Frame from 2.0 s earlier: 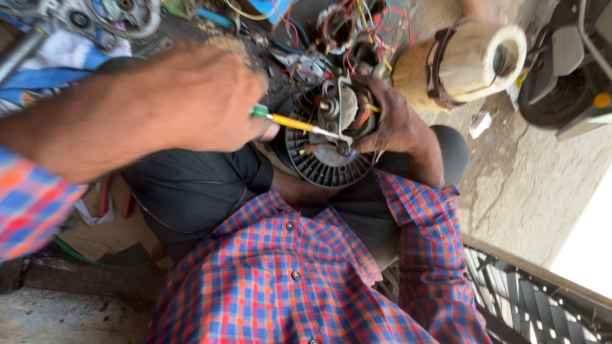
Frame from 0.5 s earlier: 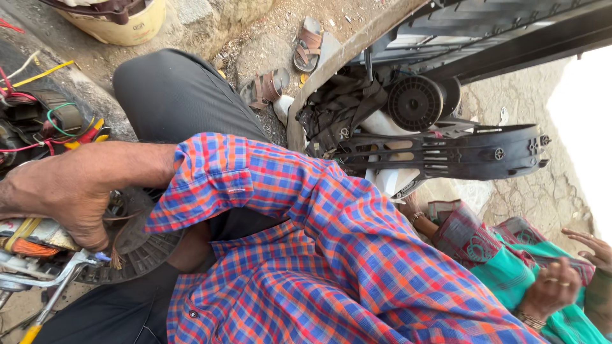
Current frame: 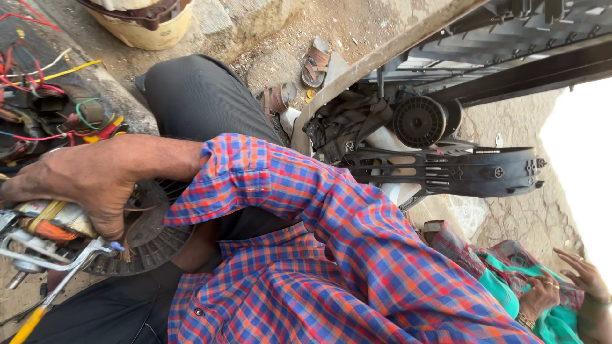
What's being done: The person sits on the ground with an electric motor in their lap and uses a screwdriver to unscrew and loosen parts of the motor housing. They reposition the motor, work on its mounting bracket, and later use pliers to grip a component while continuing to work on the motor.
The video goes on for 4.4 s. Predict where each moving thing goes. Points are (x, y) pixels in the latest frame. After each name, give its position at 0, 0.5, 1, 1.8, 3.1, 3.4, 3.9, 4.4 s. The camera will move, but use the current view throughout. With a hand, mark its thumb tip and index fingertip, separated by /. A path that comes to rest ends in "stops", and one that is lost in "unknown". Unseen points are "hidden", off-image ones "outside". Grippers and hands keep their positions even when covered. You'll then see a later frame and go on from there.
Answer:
green and yellow screwdriver: hidden outside (58, 328) outside outside outside outside outside
electric motor with copper windings: (53, 227) (82, 216) (103, 192) stops
metal motor bracket with bolts: (31, 258) (49, 249) (87, 217) (92, 209) stops
right hand: (120, 235)/outside (134, 222)/(24, 195) (158, 199)/(46, 173) (161, 199)/(50, 172) (160, 199)/(47, 177) (158, 198)/(47, 175) (163, 199)/(53, 173) (162, 203)/(53, 171)

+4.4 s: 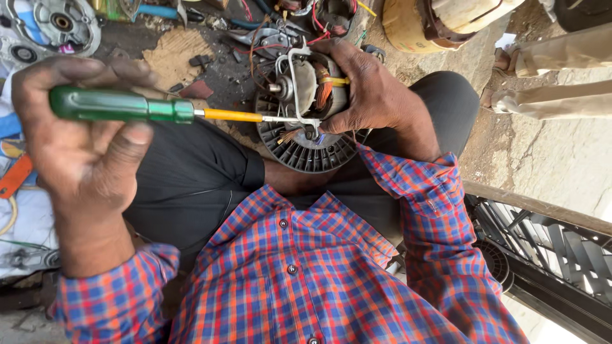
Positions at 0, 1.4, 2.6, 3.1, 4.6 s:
green and yellow screwdriver: (191, 112) (185, 115) (185, 117) (188, 118) (177, 135)
metal motor bracket with bolts: (293, 86) (302, 82) (305, 82) stops
left hand: (148, 115)/(93, 81) (145, 120)/(98, 100) (152, 123)/(92, 85) (157, 122)/(88, 83) (170, 132)/(95, 103)

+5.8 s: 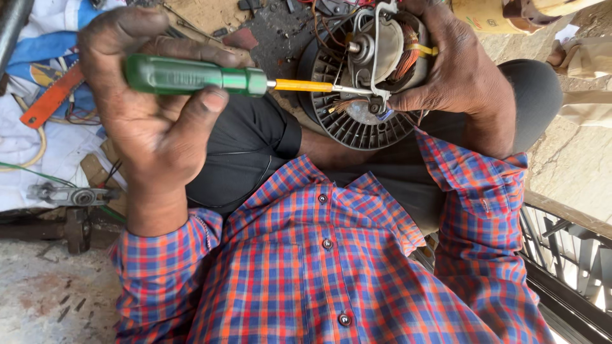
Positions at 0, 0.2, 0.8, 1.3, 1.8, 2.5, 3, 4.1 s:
green and yellow screwdriver: (260, 82) (261, 75) (233, 91) (259, 54) (298, 32) stops
electric motor with copper windings: (400, 52) (400, 53) (394, 59) (385, 60) (371, 77) (369, 83) (363, 80) (378, 69)
metal motor bracket with bolts: (374, 50) (372, 51) (368, 56) (357, 59) (339, 70) (336, 66) (327, 65) (351, 57)
left hand: (229, 80)/(161, 24) (230, 93)/(153, 23) (175, 68)/(118, 39) (256, 8)/outside (331, 71)/(323, 32) (343, 82)/(332, 48) (337, 83)/(326, 52) (322, 106)/(320, 93)
right hand: (391, 117)/(401, 6) (389, 113)/(403, 6) (387, 113)/(400, 9) (381, 113)/(395, 12) (365, 117)/(387, 25) (361, 115)/(383, 33) (357, 116)/(381, 36) (363, 115)/(398, 27)

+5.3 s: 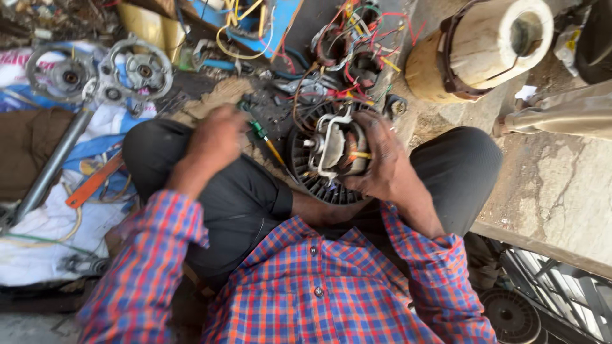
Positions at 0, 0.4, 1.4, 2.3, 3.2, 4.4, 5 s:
green and yellow screwdriver: (262, 135) (252, 140) (250, 130) (215, 148) (203, 119) (192, 124) (192, 122)
electric motor with copper windings: (346, 150) (342, 152) (344, 151) (360, 147) (352, 147) stops
metal motor bracket with bolts: (323, 145) (320, 148) (322, 148) (338, 146) stops
left hand: (246, 123)/(251, 113) (240, 125)/(242, 125) (205, 150)/(210, 131) (208, 157)/(210, 142) (208, 106)/(172, 69) (219, 101)/(190, 69) (218, 96)/(184, 66)

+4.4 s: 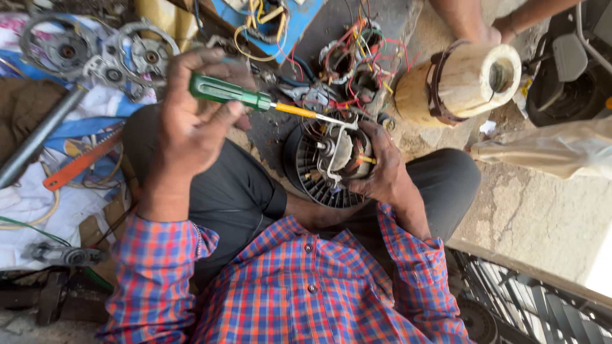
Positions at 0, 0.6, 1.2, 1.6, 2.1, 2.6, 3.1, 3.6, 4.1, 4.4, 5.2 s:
green and yellow screwdriver: (270, 104) (266, 102) (271, 103) (271, 103) (269, 102) (264, 109) (266, 114) (255, 112) (205, 189) (196, 180) (212, 175)
electric motor with copper windings: (352, 153) (353, 153) (351, 154) (351, 153) (352, 154) (352, 155) (353, 154) (354, 154) (365, 140) stops
metal motor bracket with bolts: (334, 150) (333, 150) (333, 149) (333, 150) (334, 151) (333, 152) (334, 152) (335, 150) (349, 138) stops
left hand: (243, 95)/(219, 60) (242, 90)/(213, 56) (240, 92)/(214, 65) (242, 99)/(209, 64) (239, 96)/(209, 68) (239, 100)/(206, 72) (244, 108)/(207, 80) (223, 104)/(186, 88) (225, 177)/(186, 155) (236, 166)/(201, 151) (239, 167)/(206, 150)
right hand: (346, 188)/(362, 124) (344, 185)/(362, 123) (344, 185)/(364, 124) (343, 187)/(364, 124) (345, 185)/(366, 122) (342, 187)/(361, 126) (345, 185)/(363, 124) (341, 185)/(363, 123) (357, 176)/(364, 116) stops

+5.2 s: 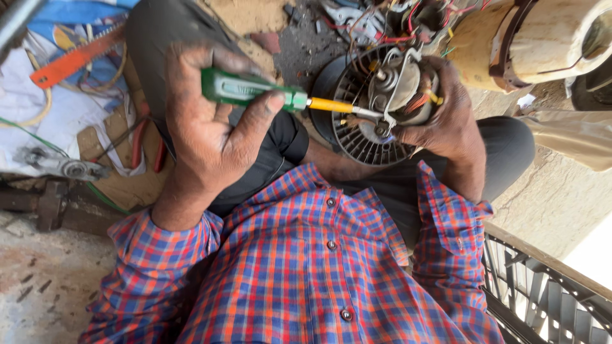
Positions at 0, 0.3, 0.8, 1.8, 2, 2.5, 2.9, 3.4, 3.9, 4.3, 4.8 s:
green and yellow screwdriver: (304, 101) (302, 101) (299, 99) (301, 88) (299, 90) (258, 70) (328, 61) stops
electric motor with copper windings: (413, 91) (411, 92) (410, 92) (409, 91) (409, 91) (396, 100) (377, 113) (373, 119) (370, 120) (390, 112) (391, 114)
metal motor bracket with bolts: (395, 84) (393, 84) (391, 83) (390, 84) (390, 84) (375, 92) (354, 100) (348, 103) (341, 105) (213, 69) (253, 35)
left hand: (275, 98)/(238, 67) (271, 98)/(236, 71) (268, 93)/(232, 69) (273, 88)/(230, 13) (276, 81)/(243, 22) (269, 6)/outside (352, 101)/(344, 64) (345, 116)/(343, 87) (342, 122)/(340, 90) (236, 81)/(230, 46) (271, 34)/(258, 13)
right hand: (392, 135)/(420, 62) (392, 133)/(420, 60) (393, 132)/(420, 61) (391, 134)/(419, 61) (389, 135)/(418, 60) (379, 141)/(416, 65) (370, 144)/(403, 76) (373, 134)/(398, 78) (373, 136)/(395, 81) (381, 135)/(412, 74) (384, 143)/(413, 78)

